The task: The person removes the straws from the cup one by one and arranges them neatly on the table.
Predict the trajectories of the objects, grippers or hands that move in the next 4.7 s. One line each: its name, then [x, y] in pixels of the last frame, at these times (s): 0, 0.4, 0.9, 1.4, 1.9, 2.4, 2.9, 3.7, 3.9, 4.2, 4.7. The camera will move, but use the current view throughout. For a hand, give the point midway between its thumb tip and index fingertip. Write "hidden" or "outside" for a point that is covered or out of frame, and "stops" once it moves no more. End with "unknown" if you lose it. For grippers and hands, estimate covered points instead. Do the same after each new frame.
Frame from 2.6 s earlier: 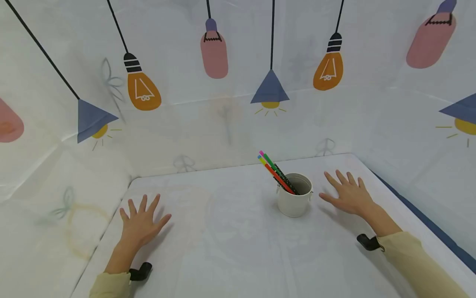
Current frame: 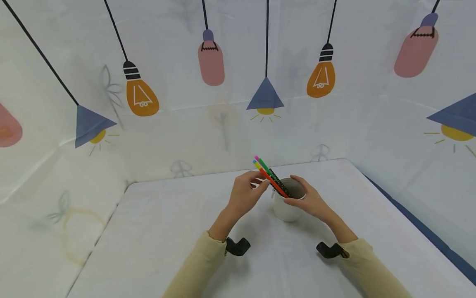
orange-red straw: [278, 188] [282, 191] [279, 186] [250, 160] [235, 165] [247, 185] [251, 197] [253, 201] stops
left hand: [270, 180] [278, 182] [268, 177] [236, 144] [228, 135] [243, 161] [250, 173] [252, 182] [252, 182] stops

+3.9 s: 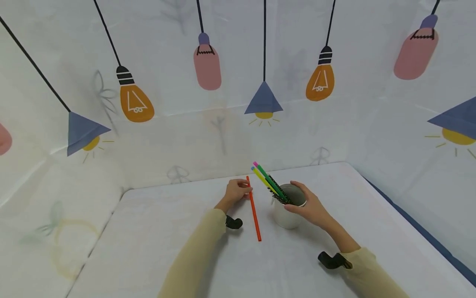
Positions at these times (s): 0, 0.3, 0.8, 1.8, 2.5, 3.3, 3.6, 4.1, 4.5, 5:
yellow straw: [271, 188] [271, 188] [271, 188] [271, 188] [271, 188] [271, 188] [274, 189] [274, 190] [266, 186] [249, 174]
left hand: [251, 188] [252, 189] [253, 190] [254, 189] [248, 185] [264, 179] [270, 180] [265, 183] [255, 179] [235, 162]

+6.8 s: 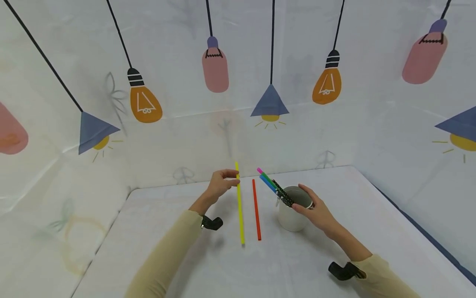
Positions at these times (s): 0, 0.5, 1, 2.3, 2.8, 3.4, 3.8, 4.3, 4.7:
yellow straw: [239, 203] [244, 207] [245, 210] [248, 213] [250, 211] stops
left hand: [240, 178] [244, 183] [246, 188] [248, 193] stops

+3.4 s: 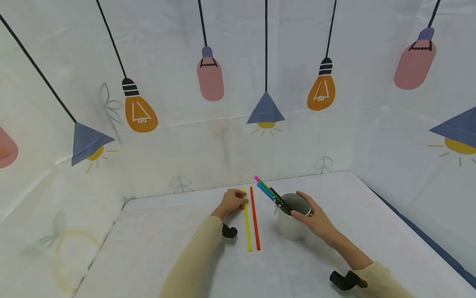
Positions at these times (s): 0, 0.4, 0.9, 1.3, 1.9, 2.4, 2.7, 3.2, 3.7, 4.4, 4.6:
blue straw: [271, 198] [271, 198] [271, 198] [271, 198] [271, 198] [271, 198] [271, 198] [275, 200] [279, 206] [247, 187] [236, 180]
left hand: [248, 200] [248, 200] [248, 200] [248, 199] [247, 197] [251, 192] [259, 189] [273, 199] [269, 201] [229, 181] [217, 172]

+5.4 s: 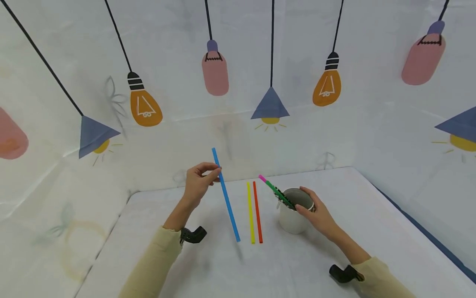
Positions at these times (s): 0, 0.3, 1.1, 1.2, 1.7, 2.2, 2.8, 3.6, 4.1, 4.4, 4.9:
blue straw: [226, 195] [230, 203] [236, 212] [236, 213] [240, 214] [240, 216] [242, 215] [245, 215] stops
left hand: [219, 169] [226, 177] [237, 191] [237, 191] [241, 194] [243, 197] [244, 198] [246, 198] [244, 198] [243, 195] [260, 189]

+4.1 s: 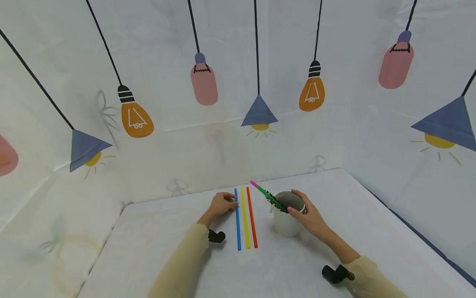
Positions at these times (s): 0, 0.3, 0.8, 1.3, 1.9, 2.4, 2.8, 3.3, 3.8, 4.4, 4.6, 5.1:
green straw: [276, 203] [276, 203] [276, 203] [277, 202] [276, 203] [260, 194] [237, 192] [226, 203] [227, 210] [223, 218] [224, 218] [228, 222]
left hand: [237, 203] [236, 200] [252, 193] [270, 197] [271, 198] [245, 190] [224, 176] [220, 174] [224, 185] [223, 194] [224, 195] [228, 201]

